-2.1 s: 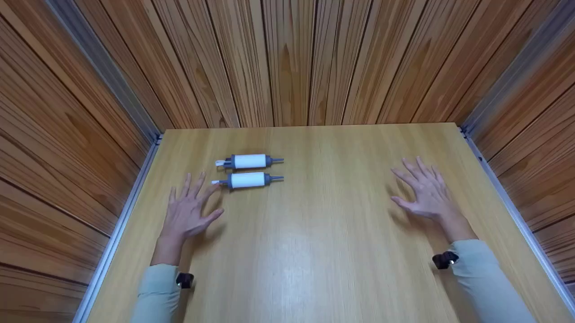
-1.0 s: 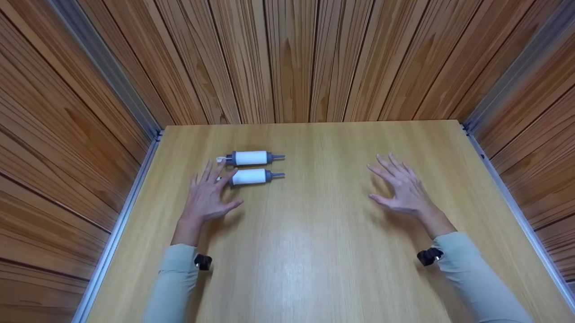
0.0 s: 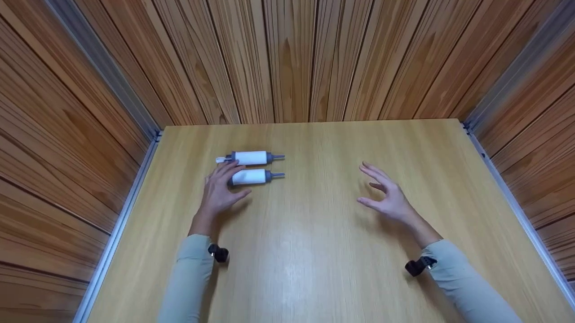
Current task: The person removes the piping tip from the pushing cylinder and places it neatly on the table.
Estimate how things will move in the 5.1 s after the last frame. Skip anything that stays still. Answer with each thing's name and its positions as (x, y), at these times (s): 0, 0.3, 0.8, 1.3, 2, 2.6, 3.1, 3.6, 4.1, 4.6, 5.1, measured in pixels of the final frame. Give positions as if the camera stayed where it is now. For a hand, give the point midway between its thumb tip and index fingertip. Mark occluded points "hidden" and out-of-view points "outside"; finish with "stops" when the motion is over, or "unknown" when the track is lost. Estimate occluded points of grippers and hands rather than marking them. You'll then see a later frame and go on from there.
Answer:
white piping cylinder with plunger: (248, 177) (248, 177) (248, 177) (249, 179) (249, 181) (251, 179) (257, 176) (263, 175) (272, 174) (281, 174) (290, 176)
gray piping tip with screw collar: (272, 176) (272, 176) (272, 176) (272, 178) (272, 179) (274, 176) (281, 174) (289, 172) (298, 172) (307, 172) (317, 176)
left hand: (252, 179) (253, 179) (256, 178) (255, 180) (253, 181) (255, 180) (262, 178) (269, 177) (278, 176) (287, 177) (295, 179)
right hand: (365, 184) (368, 181) (367, 180) (367, 180) (366, 176) (363, 177) (359, 176) (354, 175) (349, 176) (341, 174) (335, 177)

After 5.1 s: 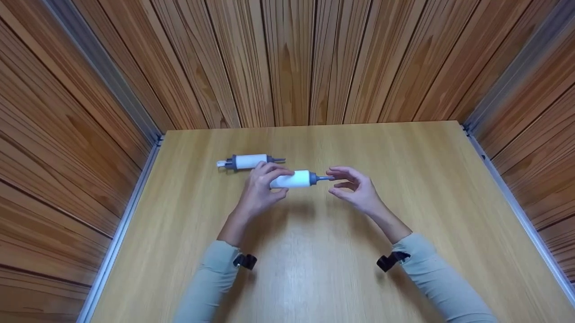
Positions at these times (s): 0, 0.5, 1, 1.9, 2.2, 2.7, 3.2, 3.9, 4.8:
white piping cylinder with plunger: (290, 179) (298, 182) (302, 184) (305, 189) (304, 191) (303, 192) (304, 193) stops
gray piping tip with screw collar: (317, 179) (325, 181) (330, 184) (334, 188) stops
left hand: (295, 182) (303, 184) (307, 187) (308, 193) stops
right hand: (335, 180) (330, 182) (331, 185) (334, 188) (334, 191) (333, 191) (334, 192) (337, 187) (338, 190)

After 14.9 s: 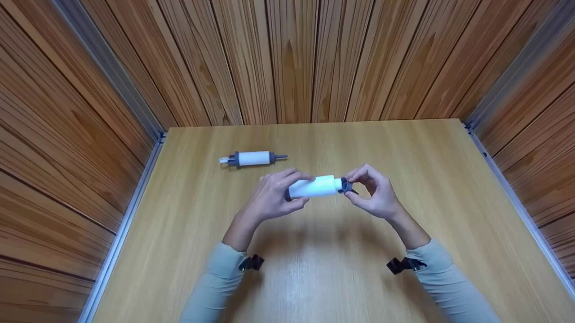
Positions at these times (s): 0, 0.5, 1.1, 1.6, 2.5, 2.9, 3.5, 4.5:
white piping cylinder with plunger: (312, 187) (309, 183) (309, 178) (303, 181) (283, 184) (277, 187) (276, 186) (270, 186)
left hand: (315, 189) (313, 186) (314, 180) (306, 183) (286, 186) (279, 189) (279, 190) (286, 180)

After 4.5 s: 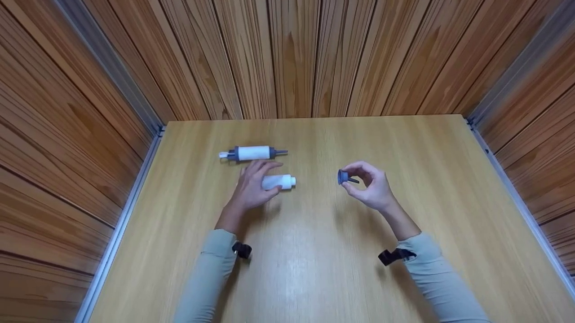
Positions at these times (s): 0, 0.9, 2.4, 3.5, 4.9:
gray piping tip with screw collar: (345, 178) (337, 179) (325, 178) stops
left hand: (286, 176) (307, 172) (325, 178) (321, 176) (325, 179)
right hand: (347, 179) (340, 180) (328, 178) (335, 178) (334, 183)

